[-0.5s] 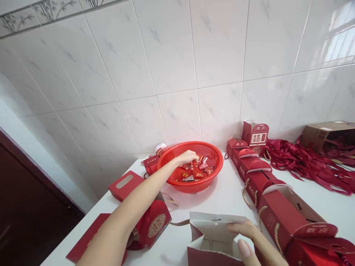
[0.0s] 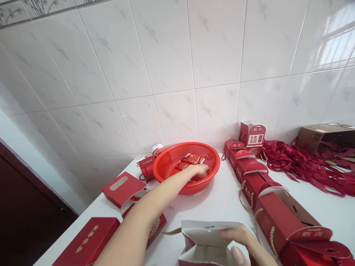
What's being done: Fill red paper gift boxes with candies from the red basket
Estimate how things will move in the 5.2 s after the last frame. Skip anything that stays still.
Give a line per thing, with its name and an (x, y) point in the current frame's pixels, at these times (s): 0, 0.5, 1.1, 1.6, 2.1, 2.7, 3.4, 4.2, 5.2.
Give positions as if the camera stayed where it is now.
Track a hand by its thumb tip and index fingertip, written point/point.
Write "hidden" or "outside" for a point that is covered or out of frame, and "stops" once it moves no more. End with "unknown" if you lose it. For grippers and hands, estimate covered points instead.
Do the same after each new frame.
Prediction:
red gift bag with oval window: hidden (211, 260) (203, 252) (204, 255) (202, 250) (204, 248) (202, 250) (201, 251) hidden
handful of red wrapped candies: hidden (192, 157) (200, 199) (212, 212) (207, 248) stops
red and white wrapped candies: hidden hidden hidden hidden hidden (192, 168) (195, 166) (190, 176) (193, 238)
left hand: (206, 182)/(207, 180) (200, 162)/(198, 159) (207, 215)/(214, 199) (215, 224)/(244, 214) (183, 184)/(183, 186) (186, 177)/(192, 170) (194, 174)/(199, 171) (185, 186)/(195, 174) (195, 166)/(193, 163)

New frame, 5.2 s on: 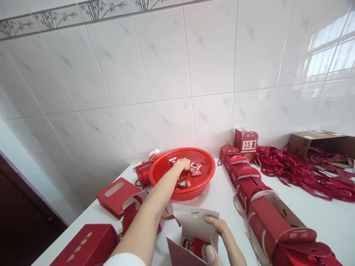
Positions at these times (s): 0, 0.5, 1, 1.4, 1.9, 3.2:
red gift bag with oval window: hidden hidden (192, 246) (194, 255) (194, 259) (308, 198)
red wrapped candy: hidden hidden (186, 168) (193, 192) hidden hidden
left hand: (192, 171)/(190, 168) (184, 179)/(188, 167) (190, 166)/(192, 159) (196, 204)/(207, 184) (185, 239)/(197, 207) (297, 178)/(296, 170)

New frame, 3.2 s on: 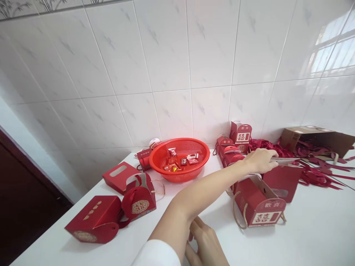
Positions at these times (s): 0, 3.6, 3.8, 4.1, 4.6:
red gift bag with oval window: (283, 180) hidden hidden hidden (263, 180)
red gift box with rounded flaps: (95, 219) (92, 222) (74, 237) outside (141, 226)
left hand: (276, 163)/(277, 158) (93, 235)/(107, 194) (72, 243)/(92, 214) (98, 248)/(103, 258) (144, 198)/(155, 204)
right hand: (187, 241)/(177, 227) (184, 235)/(179, 215) (184, 235)/(179, 216) (179, 241)/(173, 226) (189, 222)/(189, 201)

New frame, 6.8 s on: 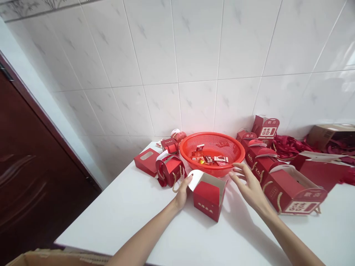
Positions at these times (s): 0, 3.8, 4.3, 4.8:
red plastic basket: (212, 153) (212, 153) (205, 146) (205, 147)
right hand: (230, 170)/(231, 166) (266, 118)/(257, 116) (208, 155)/(209, 150) unknown

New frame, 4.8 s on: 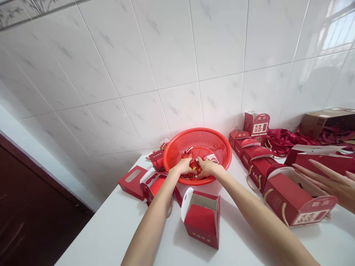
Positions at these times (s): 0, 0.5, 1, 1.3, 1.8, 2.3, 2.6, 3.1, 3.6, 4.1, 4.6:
red plastic basket: (197, 156) (196, 151) (193, 149) (192, 150) (201, 155) (204, 162) (202, 161) (200, 163) (200, 161) stops
left hand: (195, 174)/(193, 166) (195, 166)/(193, 156) (195, 164)/(190, 155) (193, 165)/(189, 158) (193, 166)/(196, 159) (193, 161)/(197, 156) (200, 181)/(203, 182) (201, 187)/(201, 186) (205, 186)/(205, 189) (208, 176)/(206, 175) (196, 149)/(194, 150)

